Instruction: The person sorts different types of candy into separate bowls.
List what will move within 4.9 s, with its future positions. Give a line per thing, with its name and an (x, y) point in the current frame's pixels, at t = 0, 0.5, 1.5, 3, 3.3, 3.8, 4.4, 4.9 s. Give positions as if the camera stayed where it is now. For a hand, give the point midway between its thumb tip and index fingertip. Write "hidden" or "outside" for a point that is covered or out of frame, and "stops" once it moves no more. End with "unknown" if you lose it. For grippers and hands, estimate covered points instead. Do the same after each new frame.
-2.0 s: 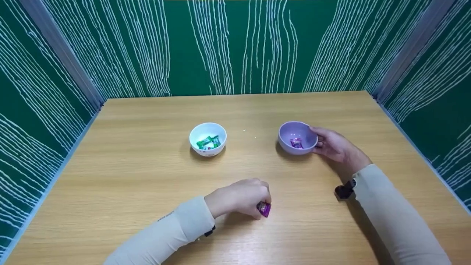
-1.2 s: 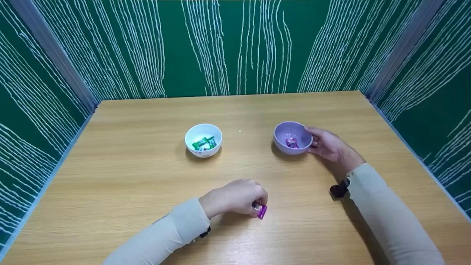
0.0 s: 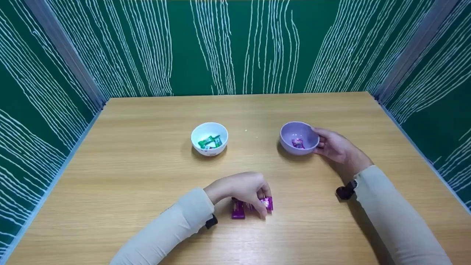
purple wrapped candy: (263, 203) (266, 190) (279, 160) (295, 139) (299, 136) (300, 134) (296, 139) (292, 138)
left hand: (276, 207) (280, 195) (297, 158) (310, 131) (312, 127) (308, 126) (302, 127) (302, 126)

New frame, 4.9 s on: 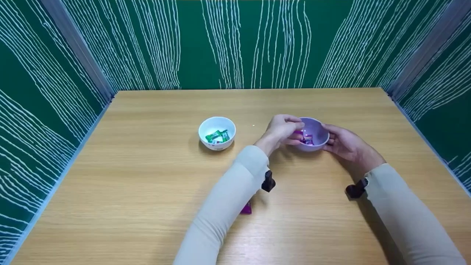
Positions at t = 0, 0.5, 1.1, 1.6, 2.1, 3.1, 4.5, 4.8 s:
purple wrapped candy: (247, 208) (247, 208) (247, 208) (247, 208) (245, 203) (246, 204) (270, 190) (277, 187)
left hand: (312, 122) (294, 139) (264, 168) (257, 186) (261, 196) (260, 204) (280, 188) (285, 186)

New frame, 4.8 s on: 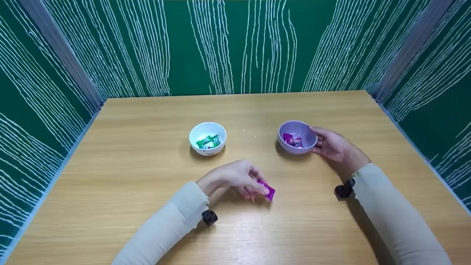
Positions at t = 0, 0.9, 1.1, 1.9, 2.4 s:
purple wrapped candy: (266, 190) (277, 158) (281, 150) (293, 135) (296, 134)
left hand: (275, 189) (285, 156) (289, 149) (301, 133) (300, 130)

